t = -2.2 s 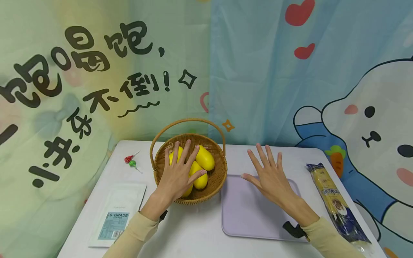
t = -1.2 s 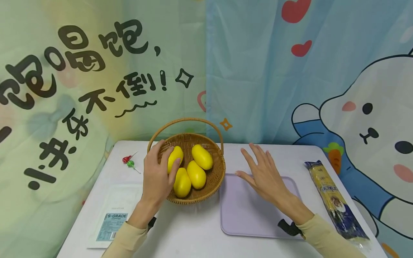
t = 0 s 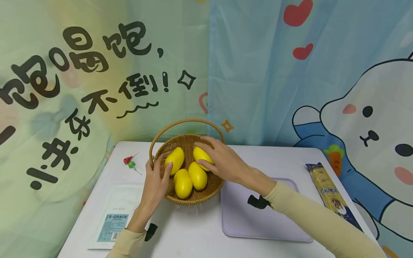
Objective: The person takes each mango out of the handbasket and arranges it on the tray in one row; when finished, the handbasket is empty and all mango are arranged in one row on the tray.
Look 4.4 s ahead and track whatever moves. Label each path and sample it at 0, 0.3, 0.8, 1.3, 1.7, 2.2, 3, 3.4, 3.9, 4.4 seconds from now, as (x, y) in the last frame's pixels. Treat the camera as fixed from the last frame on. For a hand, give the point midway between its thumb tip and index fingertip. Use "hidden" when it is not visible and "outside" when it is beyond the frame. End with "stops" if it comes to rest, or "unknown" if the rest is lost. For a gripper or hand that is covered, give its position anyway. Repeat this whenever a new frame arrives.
yellow mango: (203, 158) (203, 158) (203, 159) (203, 159) (203, 159) (199, 158) (214, 156) (238, 157) (242, 185) (236, 195)
right hand: (202, 152) (199, 148) (201, 154) (201, 159) (201, 160) (198, 157) (213, 157) (237, 156) (241, 179) (234, 190)

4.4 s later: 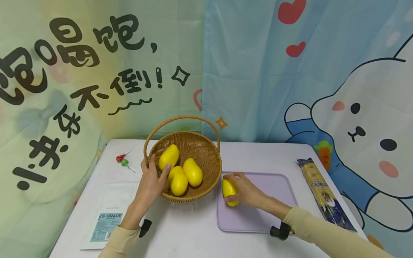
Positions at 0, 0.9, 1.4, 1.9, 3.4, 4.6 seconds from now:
yellow mango: (193, 172) (193, 172) (193, 172) (193, 172) (191, 171) (219, 157)
right hand: (229, 186) (227, 183) (231, 164) (204, 150) (192, 172) (220, 160)

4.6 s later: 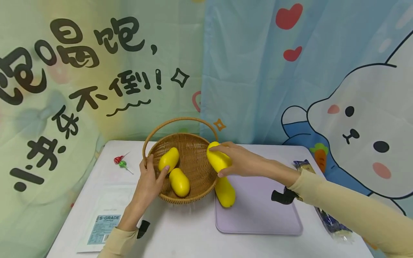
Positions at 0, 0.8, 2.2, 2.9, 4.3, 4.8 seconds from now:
yellow mango: (218, 158) (245, 182) (246, 188) stops
yellow mango: (179, 182) (179, 182) (179, 182) (179, 182) (181, 182) (196, 171)
right hand: (219, 161) (245, 180) (238, 165) (189, 157) (179, 179) (193, 169)

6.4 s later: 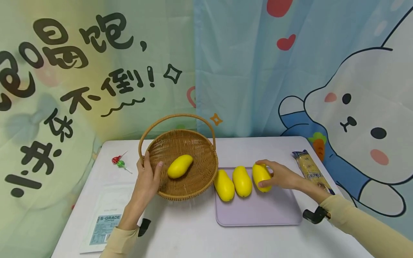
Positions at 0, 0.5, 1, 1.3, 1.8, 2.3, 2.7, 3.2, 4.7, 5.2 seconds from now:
yellow mango: (180, 166) (180, 166) (180, 166) (180, 166) (180, 166) (178, 172) (179, 171) (180, 171) (235, 153) (270, 162)
right hand: (260, 171) (258, 175) (257, 172) (254, 158) (196, 150) (179, 157) (179, 169) (179, 169) (232, 151) (268, 160)

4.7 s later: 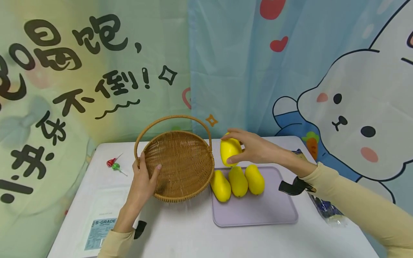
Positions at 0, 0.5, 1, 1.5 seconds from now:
yellow mango: (231, 152) (266, 161) (274, 177) (272, 178)
right hand: (228, 151) (264, 159) (271, 175) (270, 177)

